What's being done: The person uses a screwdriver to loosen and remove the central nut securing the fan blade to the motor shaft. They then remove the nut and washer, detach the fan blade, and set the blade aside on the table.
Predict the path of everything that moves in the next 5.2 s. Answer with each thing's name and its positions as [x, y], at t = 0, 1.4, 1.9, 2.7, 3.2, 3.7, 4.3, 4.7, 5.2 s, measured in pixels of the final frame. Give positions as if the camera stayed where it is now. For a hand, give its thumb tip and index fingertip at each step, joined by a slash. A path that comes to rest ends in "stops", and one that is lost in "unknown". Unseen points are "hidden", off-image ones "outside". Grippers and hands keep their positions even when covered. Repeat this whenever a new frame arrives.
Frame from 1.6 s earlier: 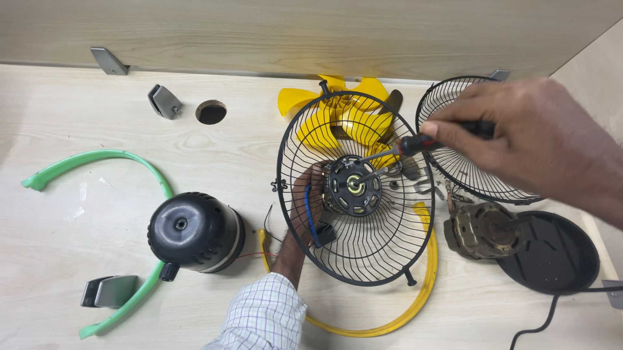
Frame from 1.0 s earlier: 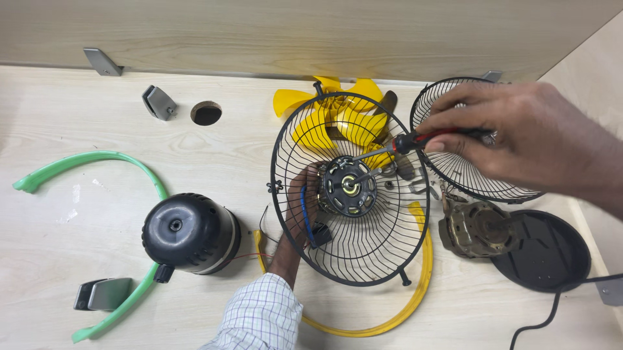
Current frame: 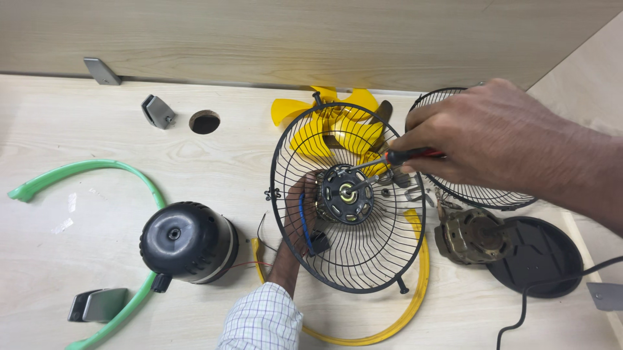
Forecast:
right hand: [415, 175]/[414, 150] [401, 139]/[430, 137] [404, 135]/[436, 136] [406, 134]/[425, 130] [409, 147]/[413, 128] [405, 154]/[424, 110] [409, 174]/[421, 141] [412, 160]/[431, 139] [423, 144]/[430, 120]

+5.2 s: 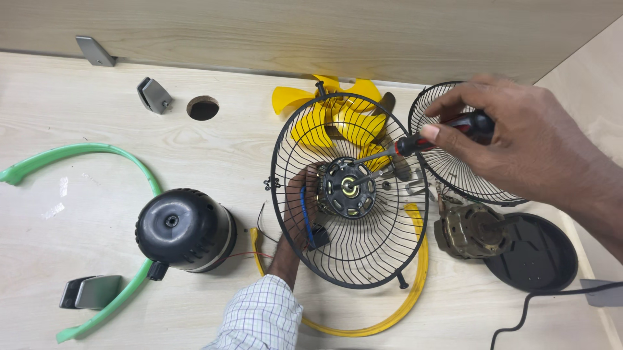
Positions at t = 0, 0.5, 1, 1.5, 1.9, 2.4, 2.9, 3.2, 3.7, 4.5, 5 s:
red and black screwdriver: [419, 142] [413, 140] [415, 139] [408, 136] [405, 139] [407, 134] [410, 140] [411, 143] stops
right hand: [433, 138]/[440, 115] [444, 122]/[453, 112] [442, 129]/[456, 113] [425, 133]/[442, 108] [423, 138]/[429, 108] [426, 116]/[433, 97] [431, 133]/[449, 102] [417, 145]/[441, 112] [433, 139]/[450, 104] [436, 152]/[446, 126] [424, 129]/[446, 131]

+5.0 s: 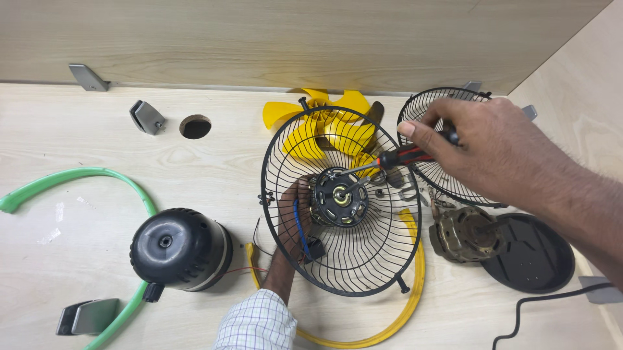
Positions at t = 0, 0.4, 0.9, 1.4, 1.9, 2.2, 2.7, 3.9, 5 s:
red and black screwdriver: [402, 156] [403, 146] [403, 148] [388, 153] [396, 152] [394, 153] [396, 152] [397, 150] [399, 146]
right hand: [411, 138]/[433, 139] [415, 161]/[425, 129] [404, 138]/[428, 91] [398, 142]/[412, 120] [413, 138]/[436, 125] [402, 149]/[416, 126] [412, 145]/[423, 114] [403, 144]/[416, 121] [411, 134]/[424, 111]

